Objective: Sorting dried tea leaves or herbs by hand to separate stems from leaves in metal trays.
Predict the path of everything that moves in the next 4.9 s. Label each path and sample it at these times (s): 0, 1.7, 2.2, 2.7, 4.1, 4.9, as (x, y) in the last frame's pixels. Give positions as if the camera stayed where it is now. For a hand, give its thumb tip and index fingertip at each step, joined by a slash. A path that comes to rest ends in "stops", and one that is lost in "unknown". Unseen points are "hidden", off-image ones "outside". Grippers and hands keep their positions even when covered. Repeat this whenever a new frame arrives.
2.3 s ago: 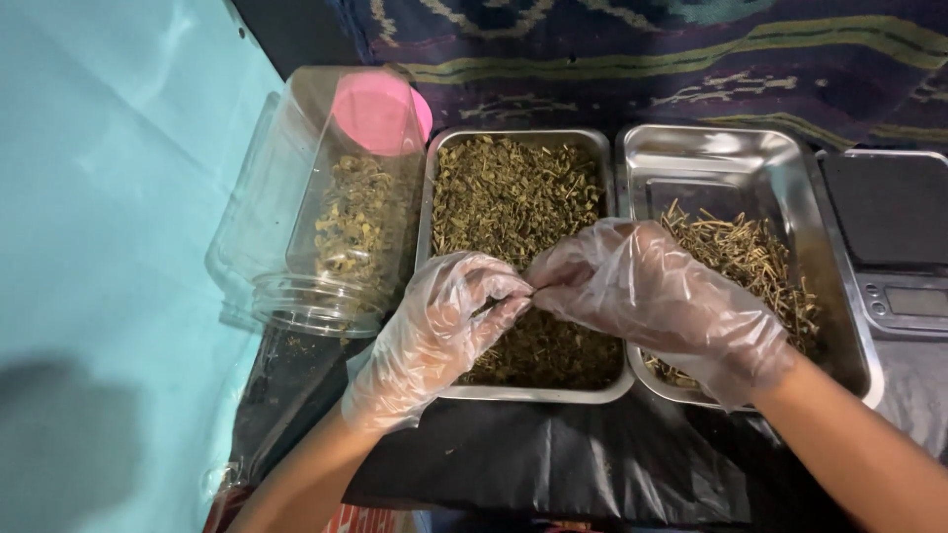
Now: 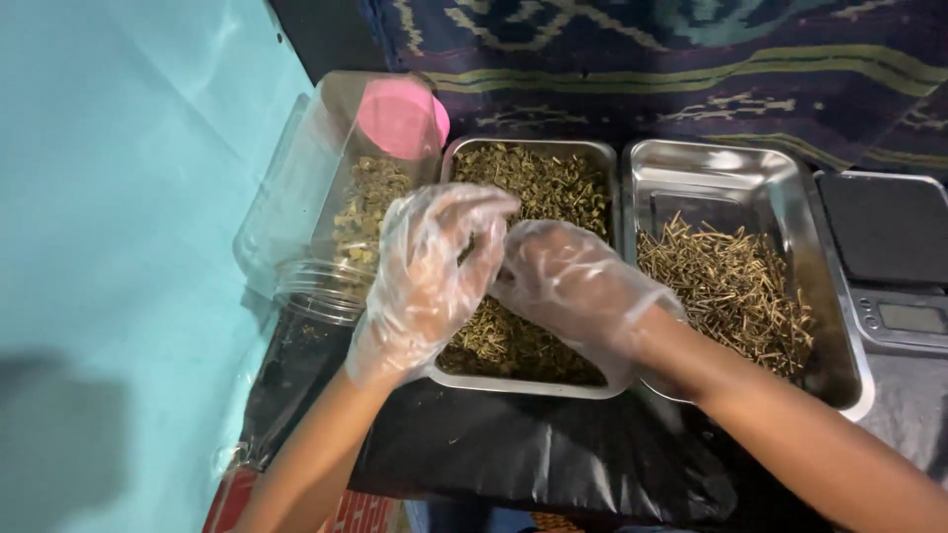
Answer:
left hand: (500, 213)/(510, 201) (353, 305)/(348, 287) (420, 324)/(423, 326) (530, 198)/(538, 174) (519, 225)/(537, 192) (517, 221)/(529, 202)
right hand: (492, 274)/(516, 289) (674, 201)/(636, 191) (615, 210)/(594, 210) (600, 232)/(546, 236) (689, 220)/(604, 194) (629, 199)/(585, 238)

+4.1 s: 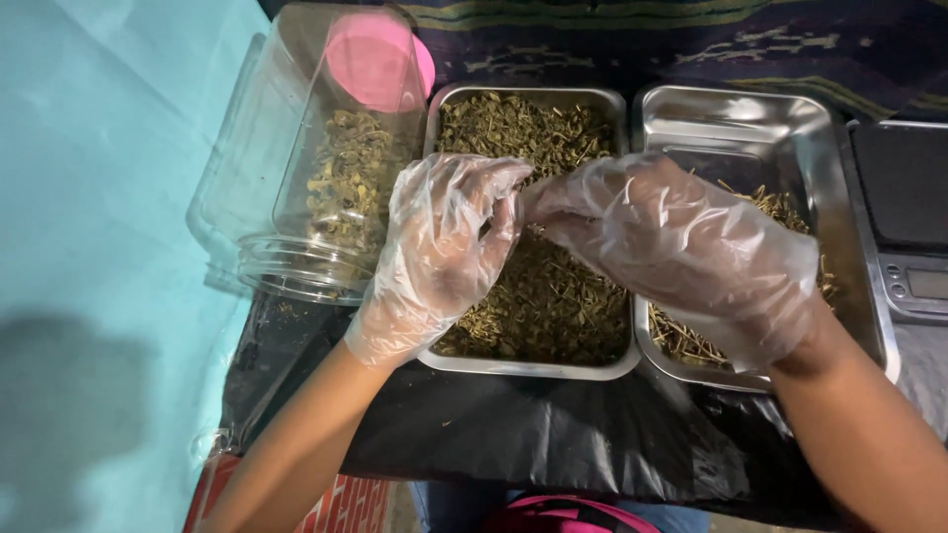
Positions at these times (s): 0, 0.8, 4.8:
left hand: (514, 202)/(535, 163) (512, 197)/(527, 176) (551, 236)/(553, 219)
right hand: (729, 206)/(619, 172) (643, 170)/(593, 221) (643, 189)/(603, 162)

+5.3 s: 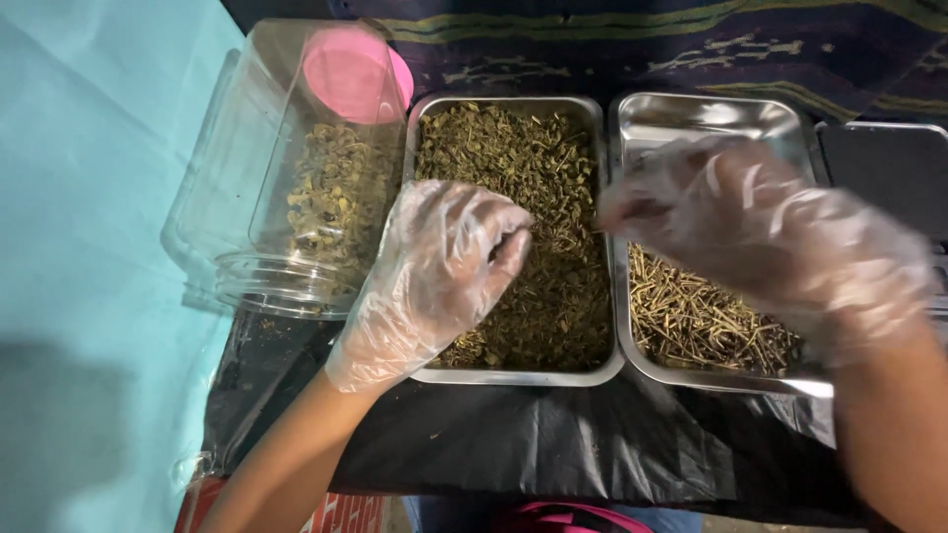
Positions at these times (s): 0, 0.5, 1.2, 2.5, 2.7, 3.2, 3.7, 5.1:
left hand: (518, 231)/(518, 225) (503, 219)/(512, 214) (499, 215)/(510, 202) (480, 215)/(498, 192) (488, 210)/(498, 186) (486, 208)/(497, 185) (489, 210)/(503, 189) (497, 212)/(505, 198)
right hand: (692, 213)/(666, 223) (719, 183)/(636, 209) (747, 385)/(574, 253) (674, 187)/(616, 211) (760, 215)/(571, 262) (782, 123)/(642, 163) (677, 262)/(662, 256) (789, 171)/(599, 225)

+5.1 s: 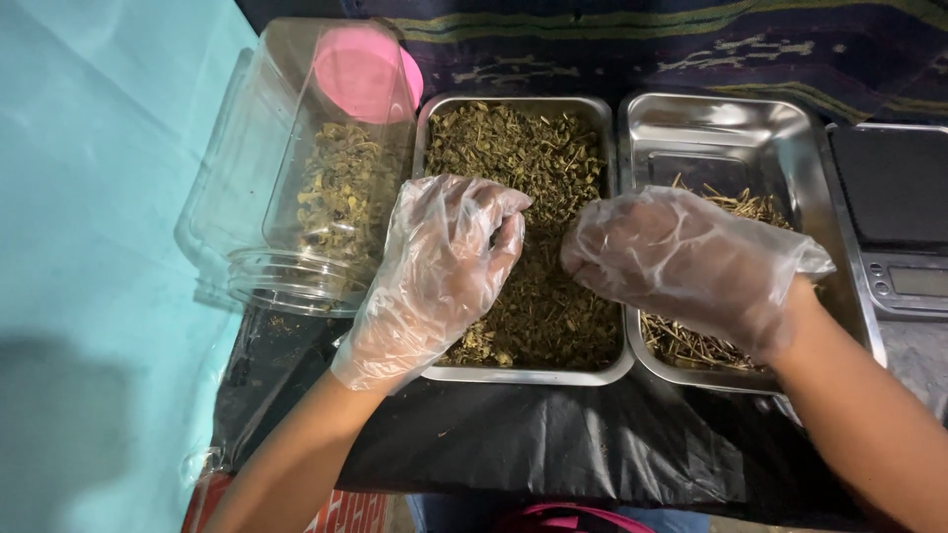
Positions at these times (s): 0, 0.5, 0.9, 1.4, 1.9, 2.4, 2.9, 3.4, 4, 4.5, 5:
left hand: (508, 212)/(517, 198) (504, 215)/(516, 197) (504, 221)/(516, 201) (507, 218)/(518, 204) (506, 220)/(520, 202) (505, 233)/(515, 210) (493, 235)/(511, 218) (492, 190)/(503, 179) (488, 190)/(505, 168) (489, 182)/(502, 166) (485, 182)/(500, 166)
right hand: (805, 173)/(613, 225) (663, 189)/(594, 208) (798, 154)/(616, 200) (666, 265)/(638, 256) (800, 205)/(653, 207) (647, 256)/(581, 251) (687, 293)/(596, 233) (651, 201)/(618, 188) (599, 191)/(525, 221) (562, 220)/(529, 201) (621, 176)/(636, 191)

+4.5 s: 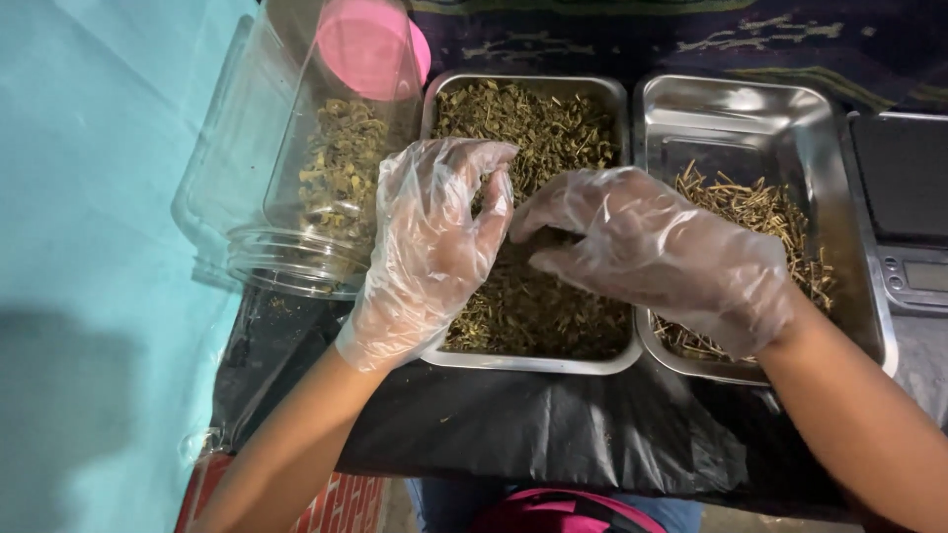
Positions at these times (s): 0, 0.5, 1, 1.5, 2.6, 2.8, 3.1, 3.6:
left hand: (493, 170)/(507, 154) (489, 170)/(505, 154) (487, 171)/(502, 153) (525, 206)/(531, 187) (512, 191)/(526, 180) (511, 193)/(529, 182) (515, 193)/(529, 177) (514, 194)/(532, 185)
right hand: (567, 211)/(534, 190) (631, 166)/(645, 182) (646, 199)/(587, 210) (810, 124)/(620, 178) (631, 195)/(588, 192) (647, 222)/(585, 200) (646, 190)/(585, 196) (613, 198)/(566, 207)

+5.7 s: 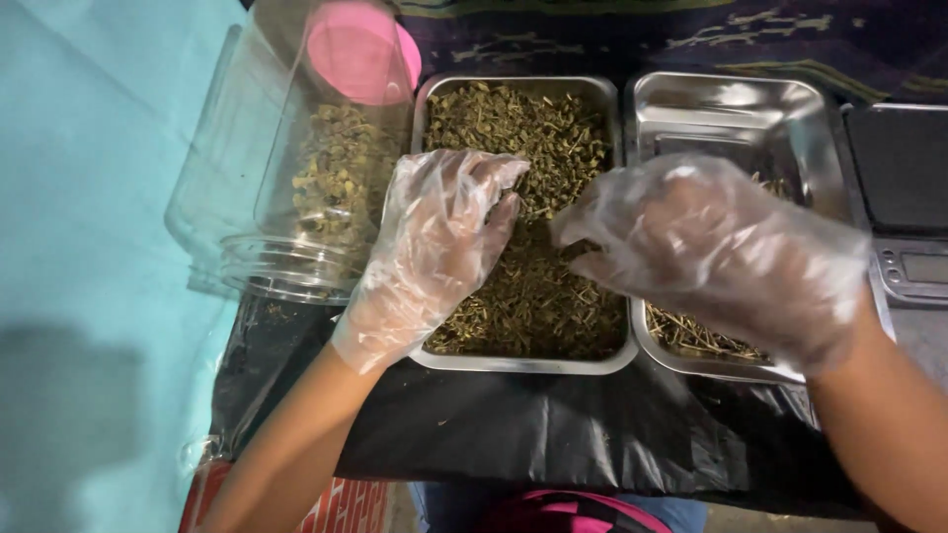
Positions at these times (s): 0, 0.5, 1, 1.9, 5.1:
left hand: (503, 196)/(519, 162) (432, 152)/(467, 151) (481, 167)/(495, 139) (470, 162)/(485, 148) (526, 209)/(514, 187)
right hand: (819, 111)/(607, 164) (613, 181)/(578, 186) (616, 235)/(553, 227) (590, 213)/(509, 231) (745, 123)/(636, 149)

